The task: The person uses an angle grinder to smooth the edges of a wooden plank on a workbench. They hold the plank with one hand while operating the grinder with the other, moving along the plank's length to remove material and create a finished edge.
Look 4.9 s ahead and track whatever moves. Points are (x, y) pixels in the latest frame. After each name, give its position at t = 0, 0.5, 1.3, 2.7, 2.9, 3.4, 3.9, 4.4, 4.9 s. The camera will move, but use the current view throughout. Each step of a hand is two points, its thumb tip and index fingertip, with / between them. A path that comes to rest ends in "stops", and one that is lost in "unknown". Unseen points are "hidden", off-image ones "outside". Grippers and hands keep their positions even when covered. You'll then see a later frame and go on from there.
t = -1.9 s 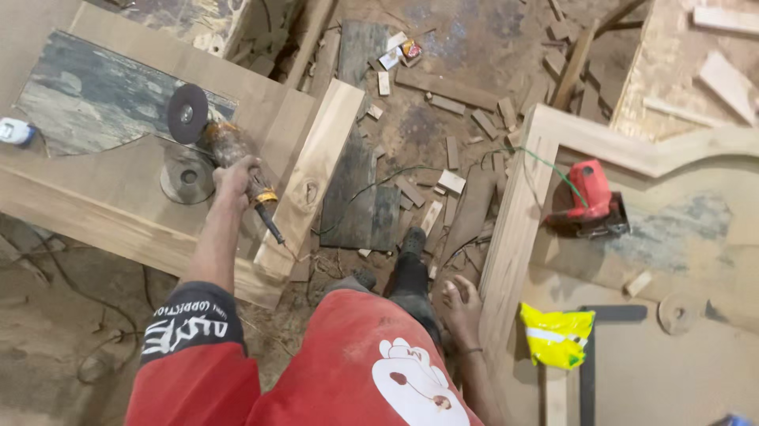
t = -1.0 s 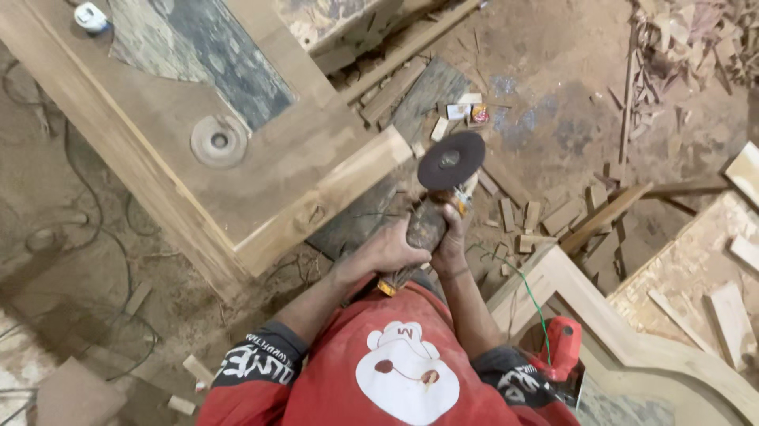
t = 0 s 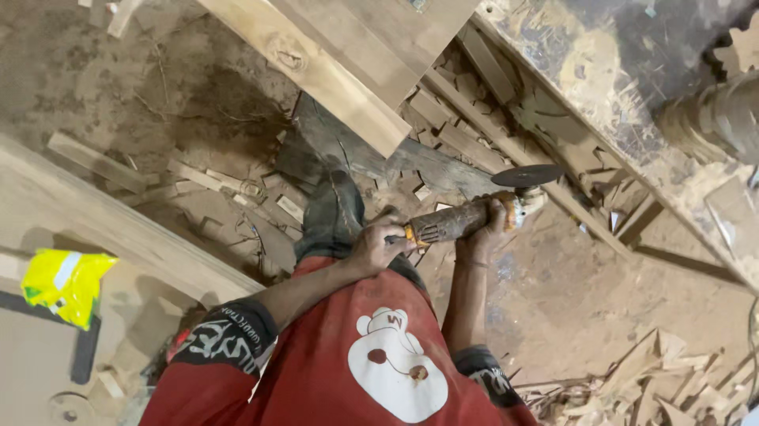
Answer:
angle grinder with black disc: (478, 213) (413, 206) (389, 190) (387, 191) (381, 196) (362, 209) (384, 191) (371, 198) (360, 216)
left hand: (410, 247)/(405, 238) (396, 265)/(377, 225) (384, 243)/(366, 210) (383, 238)/(361, 199) (374, 250)/(355, 211) (360, 261)/(333, 220) (375, 241)/(358, 204) (366, 249)/(349, 215) (360, 267)/(339, 237)
right hand: (497, 206)/(494, 201) (414, 193)/(418, 186) (384, 185)/(400, 178) (382, 182)/(393, 175) (375, 194)/(392, 188) (355, 203)/(367, 196) (377, 184)/(381, 180) (364, 193)/(368, 185) (356, 213)/(358, 208)

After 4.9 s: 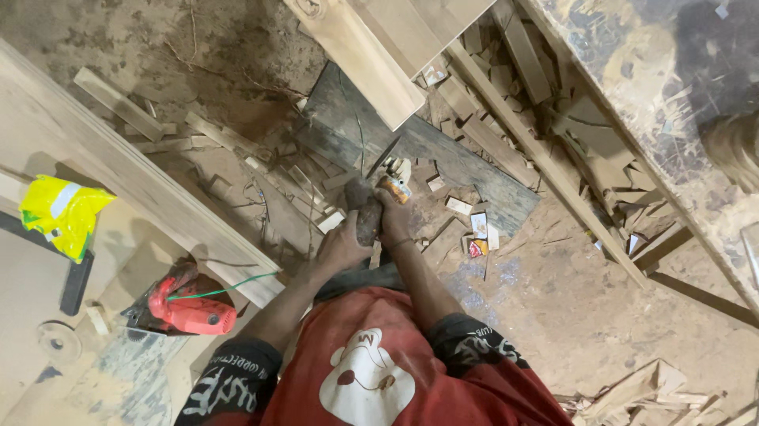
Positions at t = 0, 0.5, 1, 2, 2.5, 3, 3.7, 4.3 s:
angle grinder with black disc: (382, 194) (389, 197) (382, 190) (378, 192) (390, 183) (405, 177) (387, 192) (400, 177)
left hand: (373, 247)/(356, 212) (370, 250)/(360, 213) (365, 245)/(350, 196) (362, 245)/(350, 204) (370, 235)/(357, 182) (387, 229)/(376, 186) (376, 242)/(360, 199) (378, 232)/(367, 185)
right hand: (378, 190)/(381, 185) (384, 192)/(386, 186) (374, 188)/(379, 182) (374, 187)/(381, 180) (384, 177)/(388, 173) (400, 170)/(404, 167) (383, 184)/(388, 178) (394, 172)/(399, 165)

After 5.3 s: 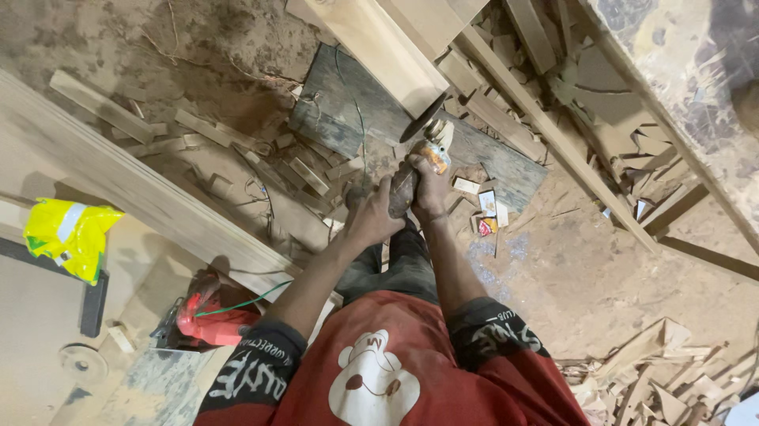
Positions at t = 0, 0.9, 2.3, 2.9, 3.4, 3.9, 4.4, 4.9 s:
angle grinder with black disc: (419, 163) (407, 187) (407, 177) (424, 154) (399, 180) (416, 181) (406, 187) (415, 178)
left hand: (402, 221)/(386, 174) (392, 245)/(374, 194) (388, 235)/(376, 187) (407, 210)/(394, 161) (386, 233)/(371, 188) (397, 236)/(384, 190) (389, 245)/(373, 194) (395, 237)/(381, 183)
right hand: (414, 158)/(416, 151) (401, 182)/(400, 176) (400, 173)/(404, 166) (419, 147)/(421, 144) (392, 175)/(397, 169) (409, 175)/(409, 170) (401, 182)/(397, 178) (410, 174)/(411, 167)

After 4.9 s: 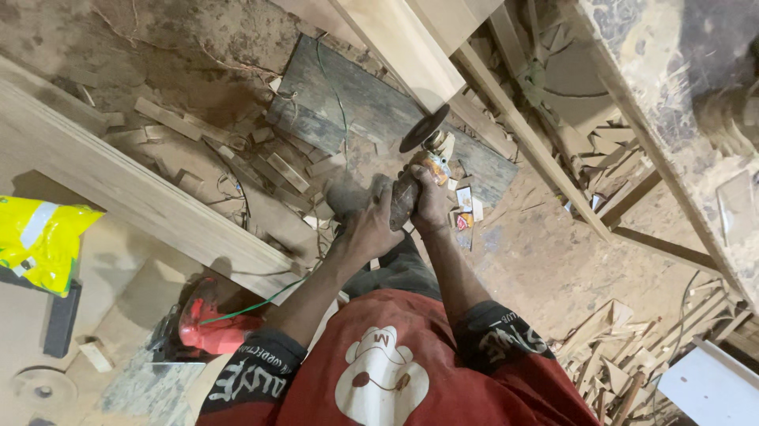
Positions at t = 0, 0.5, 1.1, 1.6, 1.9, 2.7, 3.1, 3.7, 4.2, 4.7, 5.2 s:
angle grinder with black disc: (420, 173) (436, 148) (398, 178) (423, 150) (424, 156) (414, 169) (423, 157) (400, 188) (411, 185) (413, 179) (422, 168)
left hand: (400, 231)/(386, 177) (416, 205)/(403, 152) (383, 231)/(367, 184) (405, 207)/(390, 157) (402, 215)/(389, 165) (396, 223)/(383, 175) (403, 215)/(391, 166) (388, 241)/(369, 195) (397, 242)/(381, 186) (392, 238)/(380, 179) (406, 224)/(391, 173)
right hand: (415, 169)/(414, 162) (432, 143)/(431, 135) (395, 171)/(397, 164) (420, 143)/(423, 139) (418, 150)/(423, 144) (412, 164)/(414, 159) (416, 154)/(420, 147) (394, 183)/(398, 177) (408, 180)/(404, 174) (409, 176)/(407, 168) (419, 164)/(420, 155)

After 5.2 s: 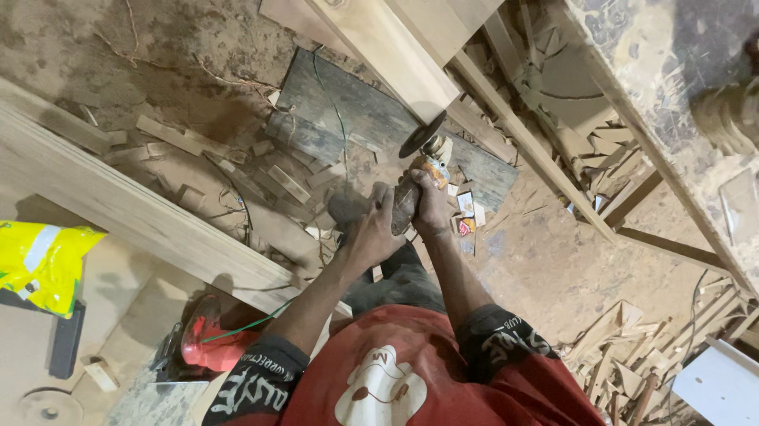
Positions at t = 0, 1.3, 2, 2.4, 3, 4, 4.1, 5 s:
angle grinder with black disc: (419, 178) (411, 180) (398, 194) (424, 168) (396, 203) (393, 197) (397, 199) (513, 180)
left hand: (404, 234)/(388, 184) (393, 238)/(377, 184) (387, 251)/(367, 200) (407, 226)/(390, 177) (391, 258)/(366, 212) (388, 255)/(365, 208) (393, 254)/(371, 211) (464, 224)/(473, 170)
right hand: (416, 174)/(416, 165) (407, 172)/(408, 166) (392, 188)/(399, 181) (420, 162)/(420, 156) (390, 197)/(394, 189) (388, 193)/(395, 185) (390, 195)/(392, 188) (523, 171)/(524, 163)

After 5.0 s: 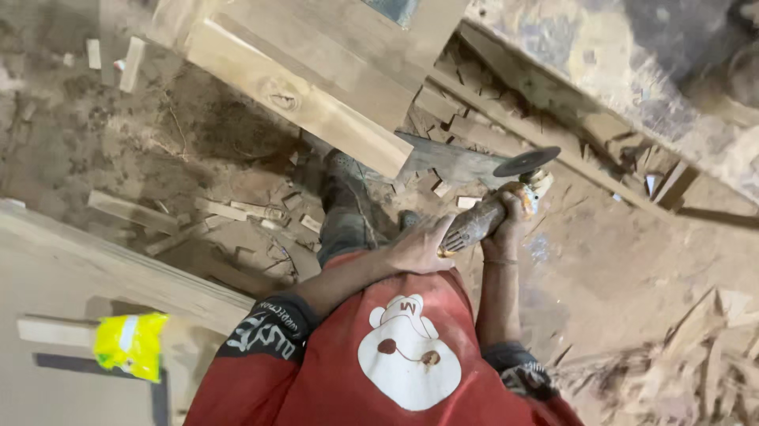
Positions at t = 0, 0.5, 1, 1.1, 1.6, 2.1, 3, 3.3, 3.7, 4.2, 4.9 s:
angle grinder with black disc: (496, 207) (477, 254) (429, 280) (423, 280) (430, 280) (412, 245) (413, 235) (413, 232) (406, 245) (397, 273) (339, 206)
left hand: (454, 258)/(453, 207) (412, 290)/(421, 253) (369, 302)/(382, 262) (367, 306)/(380, 264) (298, 234)/(302, 224) (244, 203)/(245, 199) (271, 220)/(275, 217) (270, 221)/(273, 218) (273, 220)/(274, 216) (294, 208)/(294, 208) (288, 210)/(330, 182)
right hand: (505, 197)/(506, 187) (493, 246)/(492, 237) (438, 277)/(439, 267) (434, 280)/(437, 270) (448, 277)/(454, 260) (416, 230)/(420, 222) (412, 218)/(415, 208) (413, 216)/(415, 209) (404, 231)/(409, 220) (400, 258)/(405, 253) (347, 199)/(359, 215)

